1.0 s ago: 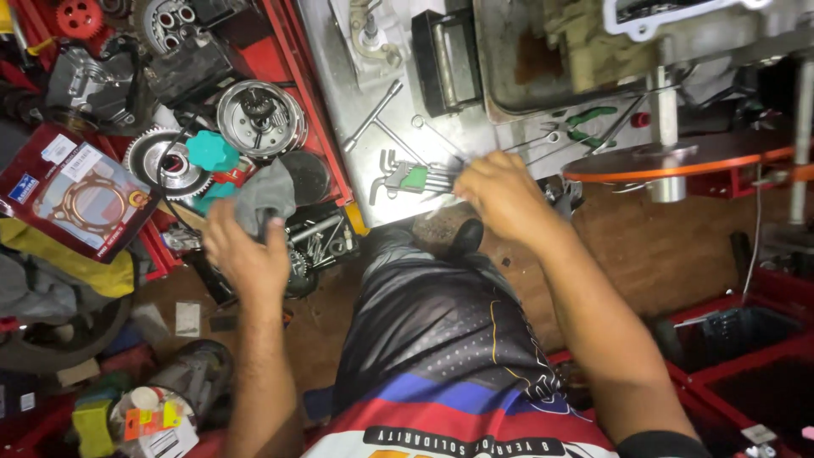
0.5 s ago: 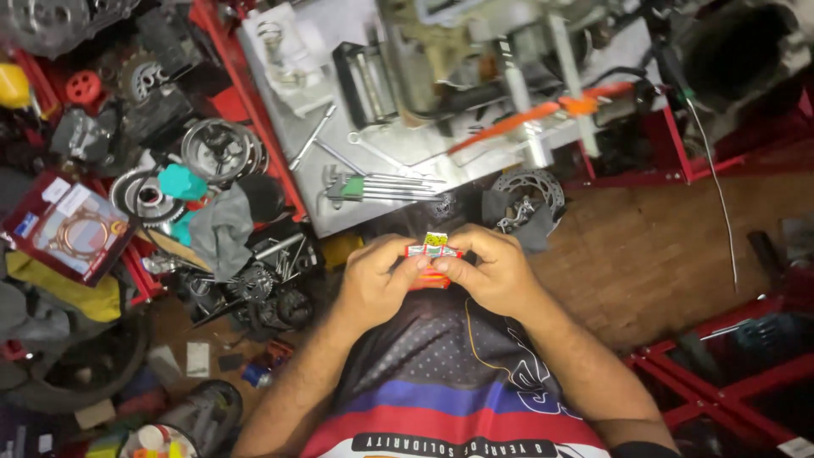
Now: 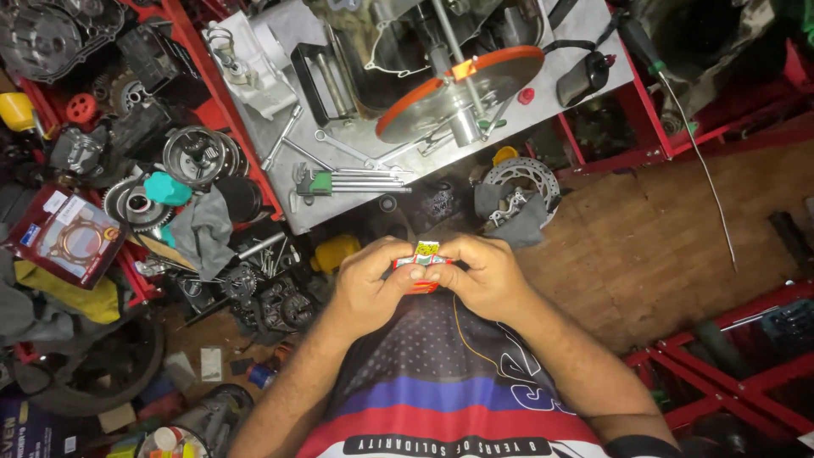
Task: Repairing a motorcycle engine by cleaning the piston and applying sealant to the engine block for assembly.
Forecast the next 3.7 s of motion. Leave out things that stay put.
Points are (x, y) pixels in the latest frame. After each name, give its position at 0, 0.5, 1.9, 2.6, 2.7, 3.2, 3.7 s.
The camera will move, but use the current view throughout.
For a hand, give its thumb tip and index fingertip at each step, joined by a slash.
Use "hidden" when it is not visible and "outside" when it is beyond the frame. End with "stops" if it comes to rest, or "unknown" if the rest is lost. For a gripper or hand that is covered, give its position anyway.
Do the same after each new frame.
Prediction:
small red and yellow sealant tube: (424, 266) (448, 274) (439, 291) (438, 289) (438, 288) (438, 284) (436, 272)
left hand: (418, 262)/(415, 260) (449, 274)/(440, 270) (434, 281)/(432, 290) (432, 278)/(433, 288) (432, 278)/(433, 287) (432, 273)/(433, 283) (436, 262)/(437, 263)
right hand: (426, 268)/(437, 262) (462, 287)/(467, 244) (449, 296)/(451, 257) (447, 294)/(452, 254) (447, 293)/(452, 254) (448, 290)/(452, 250) (451, 267)/(457, 241)

